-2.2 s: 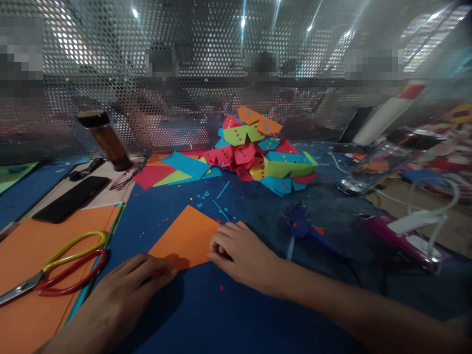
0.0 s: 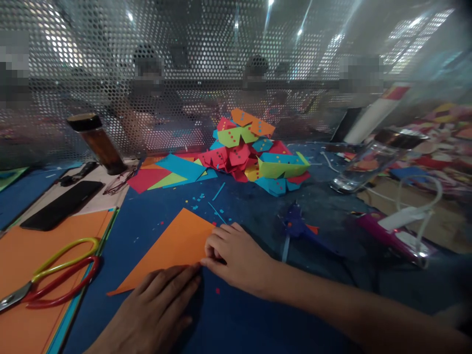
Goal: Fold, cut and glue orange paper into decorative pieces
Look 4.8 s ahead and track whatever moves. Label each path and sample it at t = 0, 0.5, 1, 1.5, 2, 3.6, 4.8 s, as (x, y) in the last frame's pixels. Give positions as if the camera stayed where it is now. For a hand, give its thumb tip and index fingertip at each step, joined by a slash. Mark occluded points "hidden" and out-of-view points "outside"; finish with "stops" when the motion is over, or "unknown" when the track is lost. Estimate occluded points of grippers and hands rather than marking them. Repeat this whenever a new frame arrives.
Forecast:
left hand: (191, 312)/(202, 281) (190, 310)/(204, 279) (190, 310)/(202, 280) (188, 305)/(200, 280) (188, 308)/(200, 281) (151, 273)/(149, 280) (123, 276)/(137, 288)
right hand: (204, 261)/(213, 260) (214, 254)/(217, 257) (229, 249)/(229, 253) (247, 244)/(242, 246) (255, 240)/(245, 245) (221, 260)/(221, 261) (220, 260)/(220, 260)

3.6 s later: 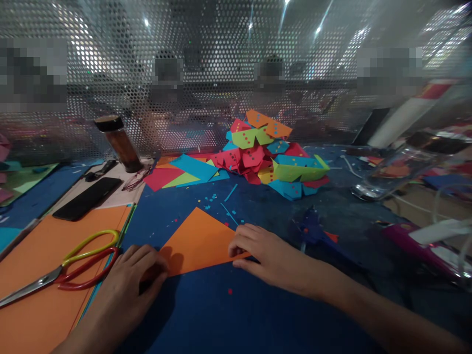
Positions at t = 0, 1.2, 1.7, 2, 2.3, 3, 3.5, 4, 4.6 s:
left hand: (165, 268)/(164, 275) (141, 269)/(153, 282) (164, 278)/(171, 272) (164, 275)/(172, 271) (163, 275)/(170, 272) (165, 270)/(169, 271) (169, 276)/(172, 275) (172, 272)/(168, 278) (174, 266)/(166, 278)

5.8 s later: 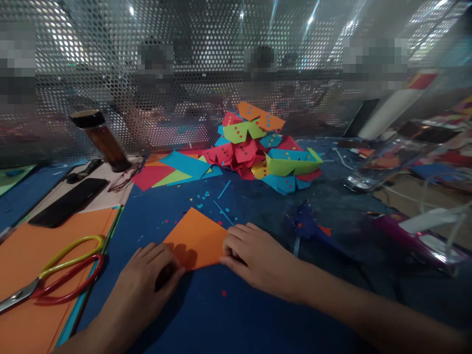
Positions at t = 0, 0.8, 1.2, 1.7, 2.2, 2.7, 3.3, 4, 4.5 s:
left hand: (181, 264)/(173, 275) (179, 276)/(197, 267) (174, 276)/(198, 269) (178, 284)/(196, 274) (196, 294)/(203, 269) (197, 296)/(205, 268) (196, 296)/(206, 267) (195, 293)/(201, 276) (181, 271)/(186, 270)
right hand: (221, 259)/(231, 259) (221, 257)/(231, 259) (223, 255)/(232, 259) (227, 257)/(237, 258) (237, 255)/(245, 256) (248, 248)/(260, 255) (260, 246)/(273, 248) (224, 255)/(227, 258) (217, 261)/(222, 259)

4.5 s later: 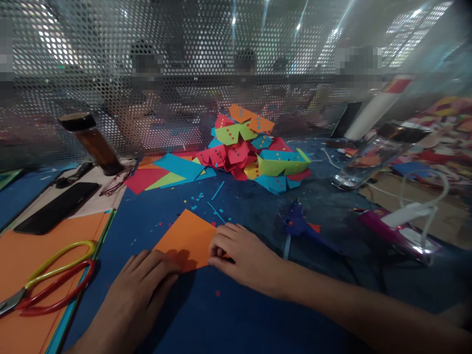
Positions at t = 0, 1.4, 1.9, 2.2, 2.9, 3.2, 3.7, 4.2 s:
left hand: (174, 272)/(180, 272) (152, 280)/(141, 285) (148, 273)/(138, 285) (142, 274)/(135, 283) (129, 277)/(123, 282) (123, 279)/(118, 283) (125, 281)/(125, 285) (124, 284)/(130, 292)

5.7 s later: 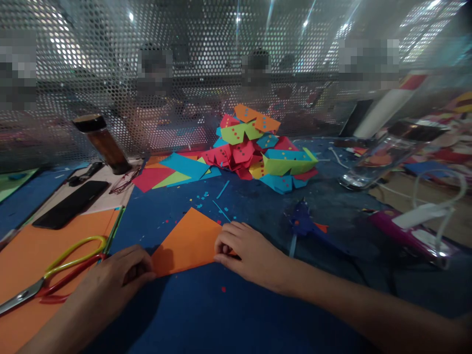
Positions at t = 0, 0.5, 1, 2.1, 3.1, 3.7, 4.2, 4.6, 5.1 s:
left hand: (153, 270)/(148, 278) (159, 267)/(147, 276) (167, 265)/(148, 274) (175, 263)/(165, 271) (178, 263)/(166, 270) (153, 268)/(147, 269) (135, 272)/(133, 272) (130, 273)/(131, 273) (129, 274)/(129, 275)
right hand: (217, 257)/(221, 256) (217, 257)/(222, 257) (216, 257)/(222, 256) (216, 257)/(222, 256) (217, 257)/(222, 257) (217, 257)/(222, 256) (218, 257)/(222, 257) (219, 256)/(222, 257) (235, 247)/(231, 253)

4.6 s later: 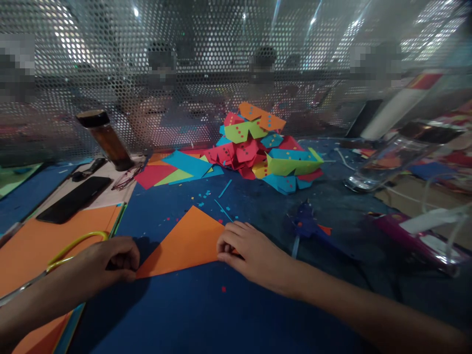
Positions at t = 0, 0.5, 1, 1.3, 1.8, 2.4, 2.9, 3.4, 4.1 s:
left hand: (130, 270)/(131, 270) (129, 270)/(129, 272) (129, 273)/(128, 274) (135, 268)/(132, 270) (171, 270)/(174, 261) (171, 266)/(176, 267) (174, 264)/(170, 272) (171, 260)/(170, 267) (171, 259)/(165, 266)
right hand: (220, 255)/(223, 257) (236, 246)/(232, 253) (240, 241)/(233, 242) (228, 259)/(230, 256) (226, 255)/(231, 257) (221, 257)/(221, 254) (222, 256)/(223, 258) (221, 253)/(227, 253) (221, 253)/(230, 251)

